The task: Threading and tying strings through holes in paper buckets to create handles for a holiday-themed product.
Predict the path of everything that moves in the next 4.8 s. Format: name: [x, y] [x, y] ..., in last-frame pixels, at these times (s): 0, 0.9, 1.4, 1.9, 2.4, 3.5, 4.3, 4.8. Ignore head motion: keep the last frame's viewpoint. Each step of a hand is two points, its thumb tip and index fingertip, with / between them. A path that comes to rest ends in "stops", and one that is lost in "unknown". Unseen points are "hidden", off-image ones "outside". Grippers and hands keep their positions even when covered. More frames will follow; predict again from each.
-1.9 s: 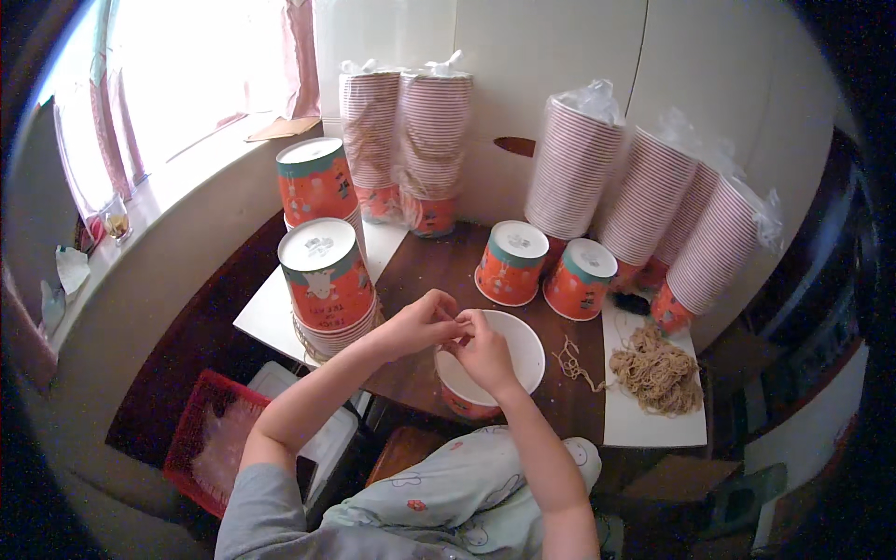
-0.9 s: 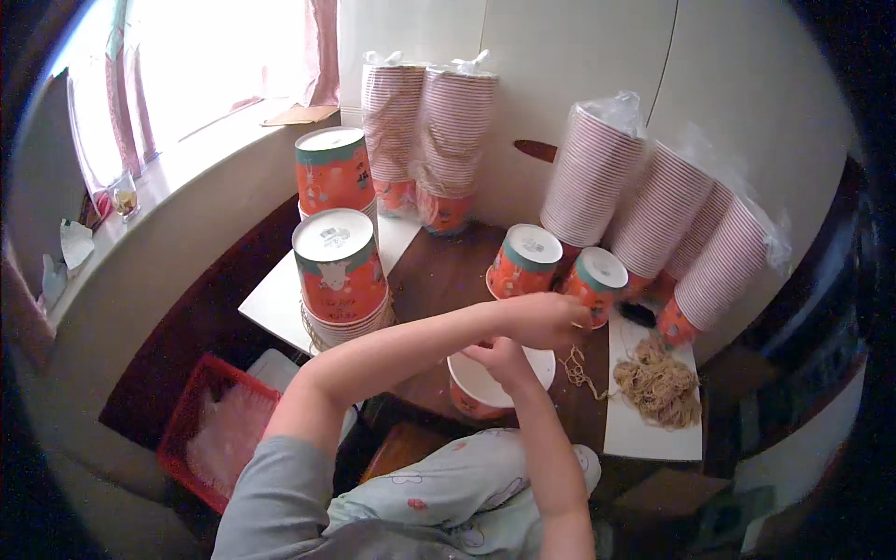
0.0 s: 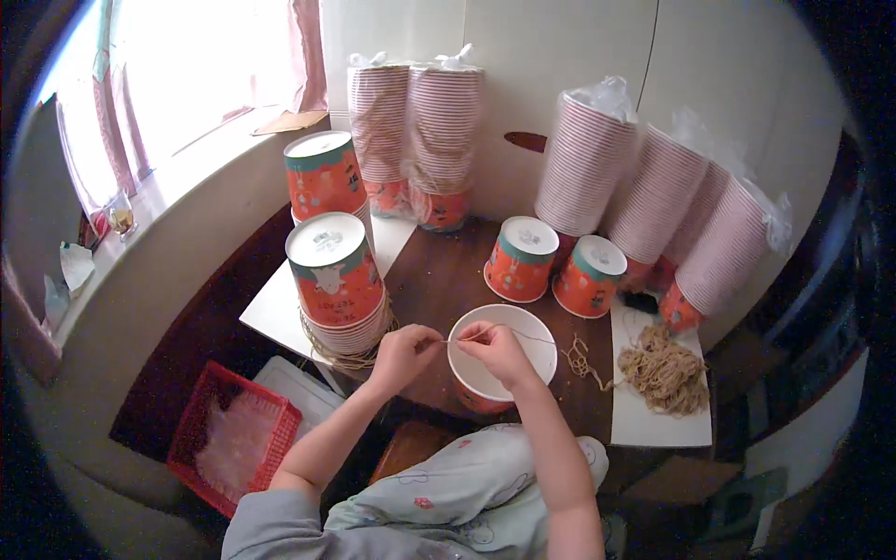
left hand: [436, 346]/[437, 336] [452, 343]/[453, 334] [452, 338]/[456, 319] [447, 331]/[450, 317] [449, 339]/[452, 326] [445, 336]/[447, 325] [453, 332]/[450, 331] [453, 332]/[449, 330]
right hand: [458, 344]/[457, 340] [461, 337]/[461, 335] [462, 337]/[460, 334] [460, 335]/[461, 329] [465, 330]/[463, 332] stops

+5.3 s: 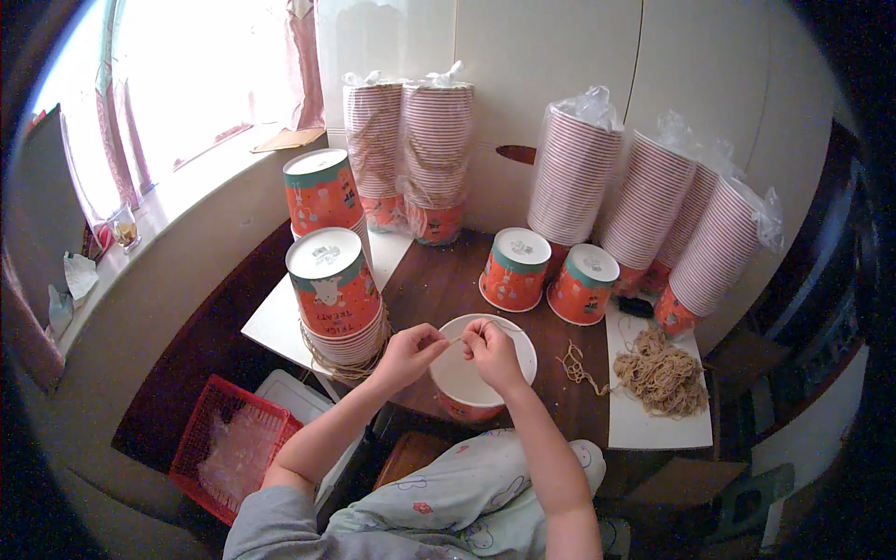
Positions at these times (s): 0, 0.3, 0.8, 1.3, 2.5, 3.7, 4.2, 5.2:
orange paper bucket with white inside: [482, 370] [485, 367] [485, 370] [484, 369] [484, 376] [497, 378] [493, 379] [504, 368]
piece of jute twine: [473, 330] [478, 331] [476, 332] [479, 323] [473, 334] [483, 335] [483, 345] [553, 341]
left hand: [444, 343]/[441, 343] [447, 346]/[445, 346] [452, 347]/[448, 338] [440, 349]/[436, 345] [433, 385]/[435, 373] [442, 394]/[442, 384] [442, 404]/[444, 393] [542, 408]/[540, 395]
right hand: [465, 332]/[466, 338] [469, 330]/[469, 335] [461, 336]/[458, 334] [466, 314]/[459, 310] [475, 313]/[465, 303] [474, 322]/[464, 316] [469, 329]/[460, 325] [545, 301]/[535, 298]

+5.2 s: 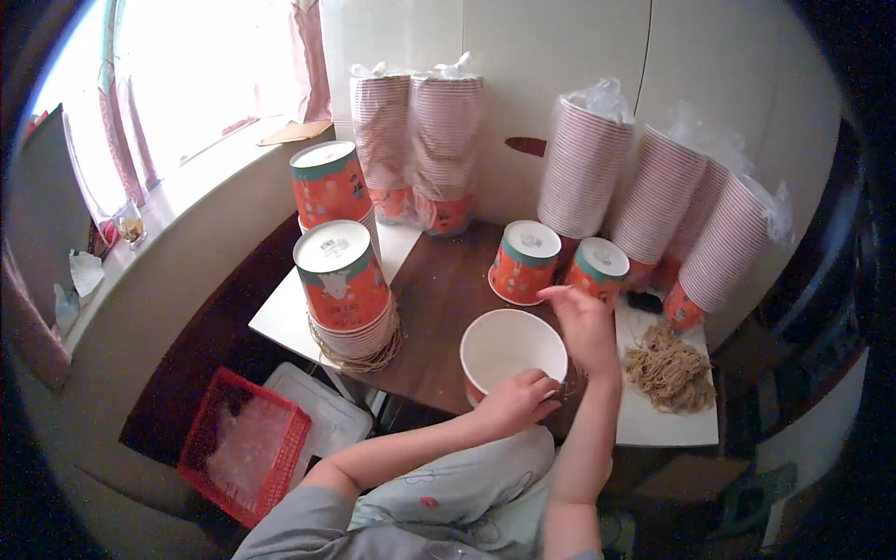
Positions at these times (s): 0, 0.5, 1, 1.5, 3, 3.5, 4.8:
orange paper bucket with white inside: [512, 363] [531, 362] [534, 361] [534, 362] [534, 363] [519, 371] [516, 369]
piece of jute twine: [563, 336] [491, 336] [498, 333] [484, 328] [513, 321] [487, 350] [472, 355]
left hand: [550, 403]/[548, 389] [468, 314]/[488, 318] [480, 325]/[487, 325] [467, 316]/[482, 320] [494, 331]/[493, 324] [473, 382]/[464, 354] [457, 370]/[461, 357]
right hand: [555, 295]/[545, 292] [509, 357]/[508, 362] [490, 351]/[488, 328] [485, 327]/[483, 326] [515, 319]/[518, 316] [487, 356]/[488, 353] [472, 357]/[471, 354]

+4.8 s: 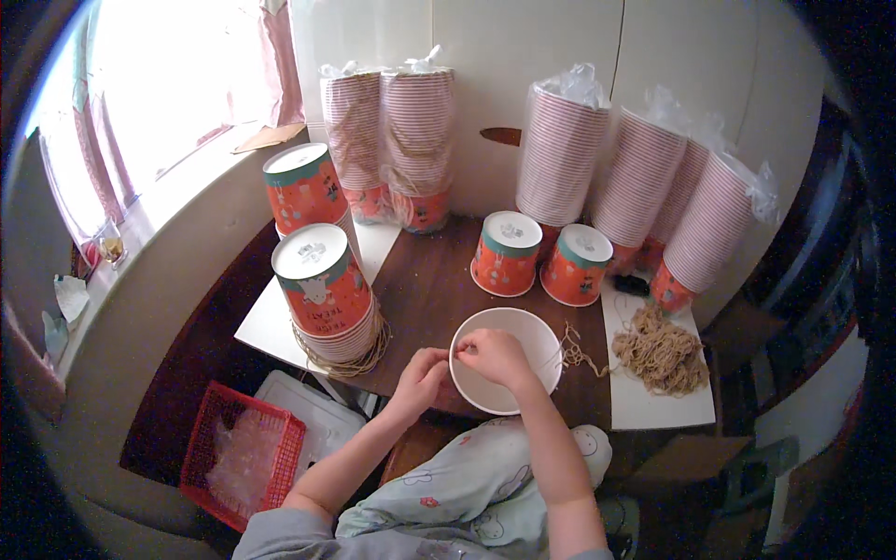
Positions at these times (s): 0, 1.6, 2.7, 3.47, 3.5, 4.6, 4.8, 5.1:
piece of jute twine: [461, 351] [476, 340] [471, 338] [457, 349] [457, 349] [450, 360] stops
left hand: [447, 367]/[449, 354] [465, 349]/[470, 354] [458, 341]/[457, 347] [456, 352]/[451, 343] [456, 351]/[451, 342] [431, 362]/[433, 354] [435, 360]/[439, 350] [440, 359]/[442, 352]
right hand: [461, 353]/[459, 351] [485, 339]/[473, 339] [483, 342]/[491, 341] [459, 358]/[460, 338] stops

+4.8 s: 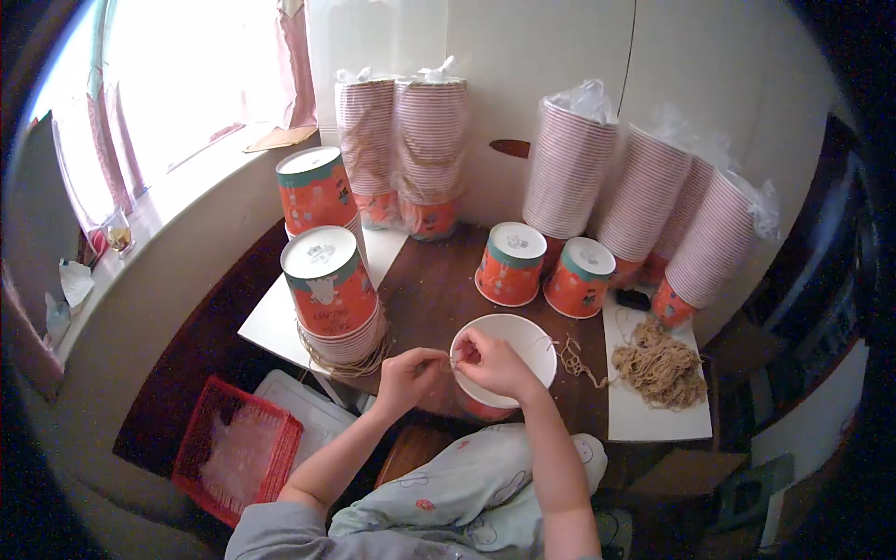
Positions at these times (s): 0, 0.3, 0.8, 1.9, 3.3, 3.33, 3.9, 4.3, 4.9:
left hand: [436, 363]/[440, 354] [441, 363]/[443, 356] [448, 363]/[444, 359] [448, 354]/[441, 350] [451, 355]/[453, 355] [451, 356]/[453, 355] [454, 358]/[454, 356] [450, 356]/[451, 362] [448, 354]/[448, 363]

